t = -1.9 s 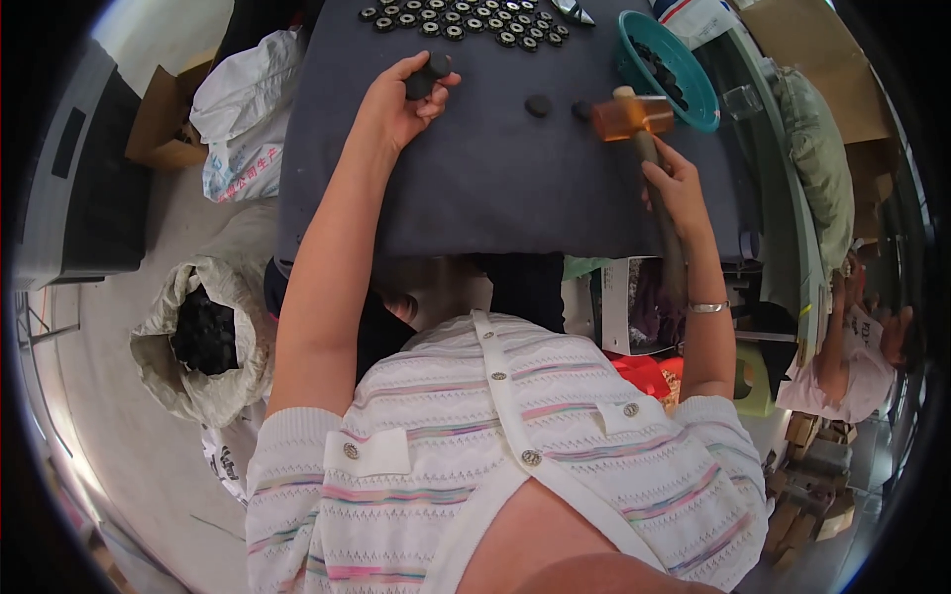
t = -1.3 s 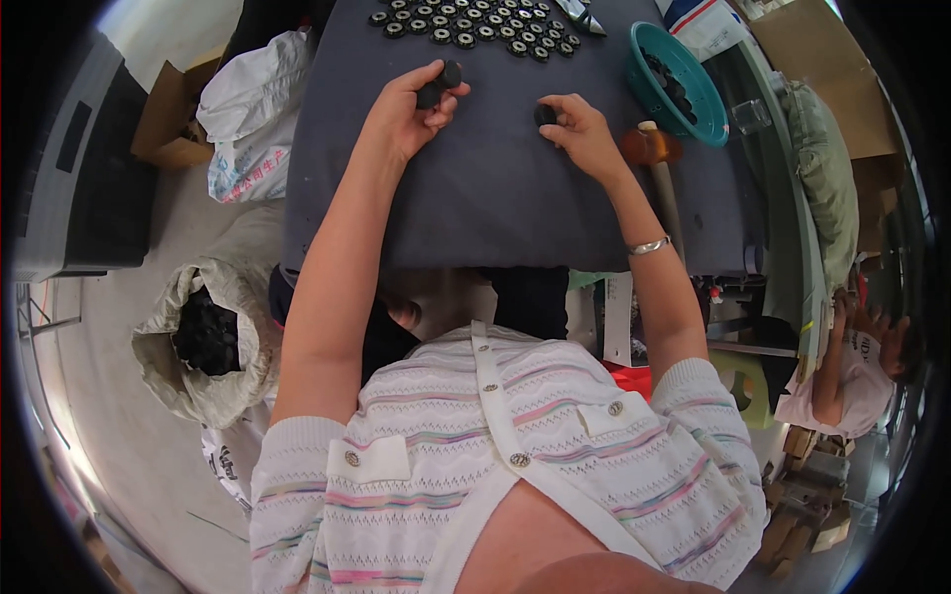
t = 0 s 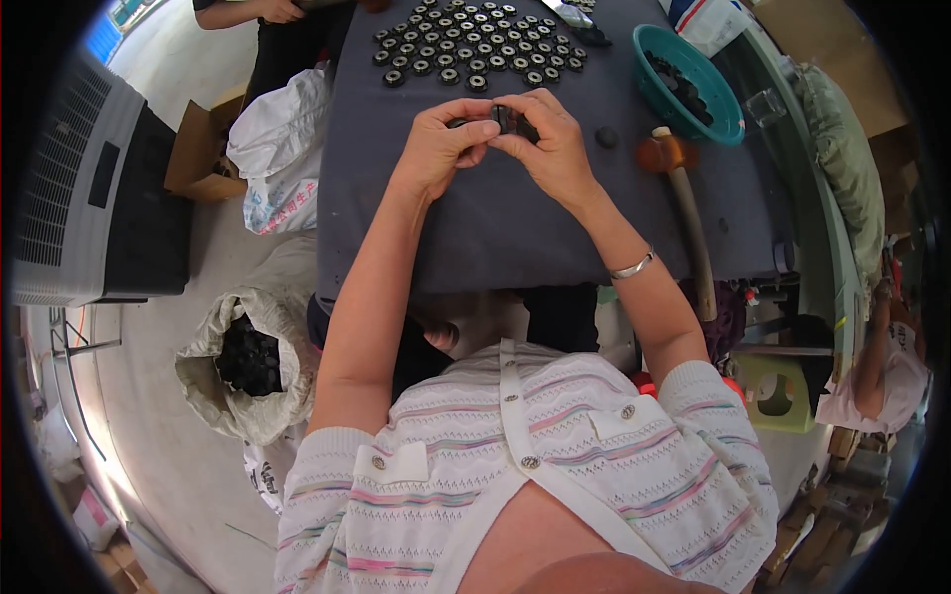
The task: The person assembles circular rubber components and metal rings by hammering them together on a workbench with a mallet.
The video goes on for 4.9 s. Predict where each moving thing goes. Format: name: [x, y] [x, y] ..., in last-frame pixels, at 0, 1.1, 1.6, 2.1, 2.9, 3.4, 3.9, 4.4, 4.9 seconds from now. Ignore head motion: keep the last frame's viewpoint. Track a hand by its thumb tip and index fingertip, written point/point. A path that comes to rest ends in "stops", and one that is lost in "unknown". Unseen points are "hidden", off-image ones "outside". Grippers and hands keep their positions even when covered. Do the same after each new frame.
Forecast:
mallet with orange head and wooden handle: [682, 187] [682, 187] [682, 187] [682, 187] [682, 187] [682, 187] [682, 187] [682, 187] [683, 210]
handful of black rubber wheels: [470, 125] [472, 143] [433, 167] [246, 334] hidden hidden hidden hidden hidden
black rubber wheel: [519, 123] [577, 125] hidden hidden hidden hidden hidden hidden hidden
bunch of black wheels with metal rings: [434, 67] [434, 67] [434, 67] [434, 67] [434, 67] [434, 67] [434, 67] [448, 81] [463, 109]
left hand: [493, 123]/[495, 108] [448, 83]/[498, 102] [405, 125]/[461, 132] [215, 335]/[227, 316] unknown
right hand: [494, 136]/[499, 101] [569, 142]/[570, 115] [437, 187]/[430, 150] [436, 196]/[417, 172] [599, 204]/[599, 187] [602, 234]/[605, 223] [588, 180]/[588, 175] [587, 185]/[587, 180] [651, 179]/[681, 159]

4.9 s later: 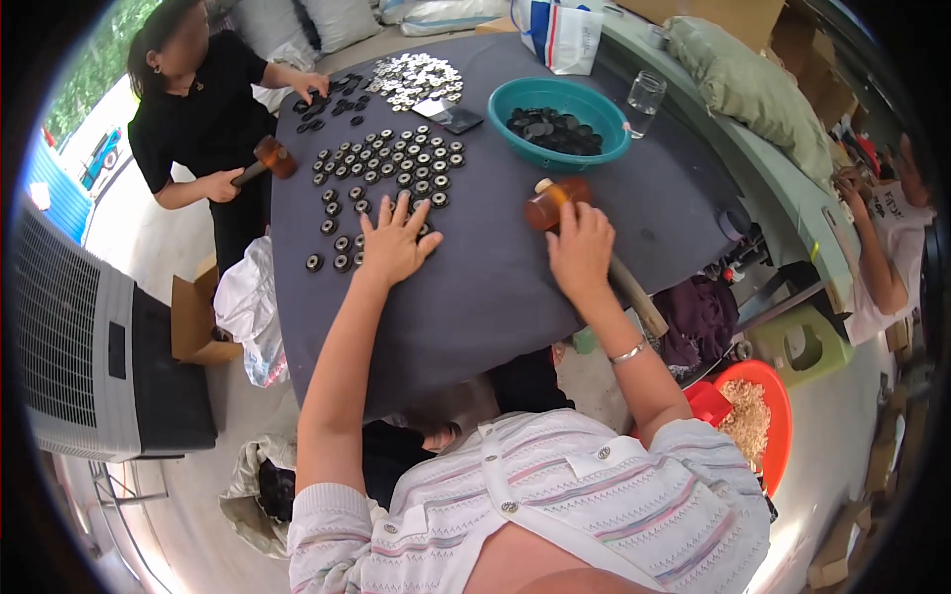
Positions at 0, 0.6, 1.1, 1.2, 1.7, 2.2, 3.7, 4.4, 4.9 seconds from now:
mallet with orange head and wooden handle: [591, 247] [640, 228] [662, 239] stops
bunch of black wheels with metal rings: [374, 244] [394, 259] [411, 258] stops
handful of black round caps: hidden hidden hidden hidden [553, 137] [514, 187] [529, 235] [542, 234] [433, 211]
left hand: [437, 232]/[418, 198] [377, 236]/[351, 213] [397, 228]/[375, 214] [392, 231]/[374, 218] [388, 228]/[375, 218] [386, 224]/[376, 206] [500, 259]/[500, 253] [519, 234]/[519, 227] [427, 203]/[439, 190]
right hand: [554, 232]/[571, 200] [630, 188]/[642, 169] [550, 153]/[542, 128] [547, 151]/[538, 131] [561, 141]/[552, 132] [512, 204]/[506, 185] [535, 285]/[521, 258] [556, 281]/[554, 261] [501, 246]/[493, 223]

